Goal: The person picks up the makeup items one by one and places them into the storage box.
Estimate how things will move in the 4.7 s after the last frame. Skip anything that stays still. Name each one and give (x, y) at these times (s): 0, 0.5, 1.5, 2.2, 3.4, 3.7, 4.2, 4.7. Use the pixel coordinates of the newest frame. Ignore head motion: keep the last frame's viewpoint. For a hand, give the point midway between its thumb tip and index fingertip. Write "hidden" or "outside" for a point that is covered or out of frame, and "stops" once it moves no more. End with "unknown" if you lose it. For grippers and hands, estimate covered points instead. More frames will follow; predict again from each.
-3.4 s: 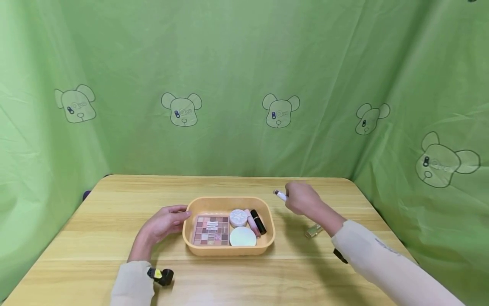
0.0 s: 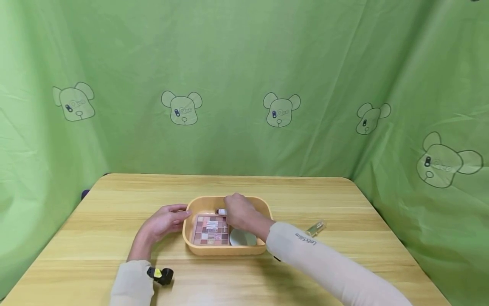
right hand: (243, 214) (249, 215) (256, 212) (247, 210) (239, 209) (239, 210) (238, 209) (244, 205)

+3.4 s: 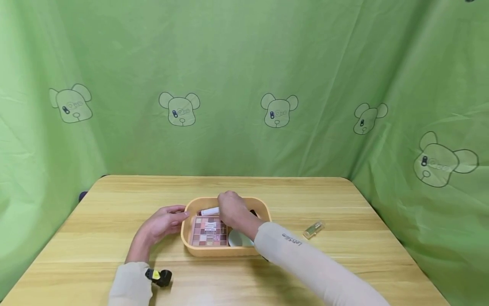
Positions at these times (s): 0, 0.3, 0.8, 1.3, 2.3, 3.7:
right hand: (238, 210) (237, 210) (237, 210) (242, 206) (260, 198) (312, 204)

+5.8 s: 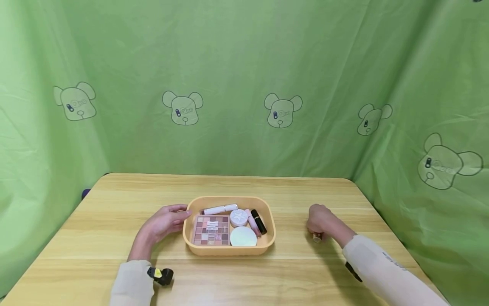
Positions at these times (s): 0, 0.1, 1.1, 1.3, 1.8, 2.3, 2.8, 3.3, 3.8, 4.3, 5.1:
small clear and gold cosmetic bottle: (317, 233) (317, 233) (309, 224) (305, 215) (297, 204) (285, 199) (271, 201) (258, 210) (251, 221) (250, 228) (251, 231)
right hand: (326, 228) (326, 228) (317, 209) (315, 207) (308, 203) (295, 197) (281, 198) (267, 207) (262, 219) (262, 224) (263, 226)

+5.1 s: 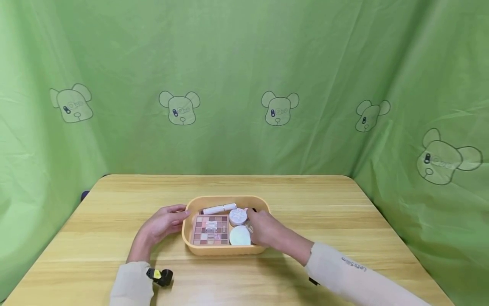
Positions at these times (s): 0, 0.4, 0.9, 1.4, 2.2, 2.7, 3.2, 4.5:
right hand: (262, 224) (263, 224) (261, 220) (267, 202) (279, 195) (286, 197) (279, 204) unknown

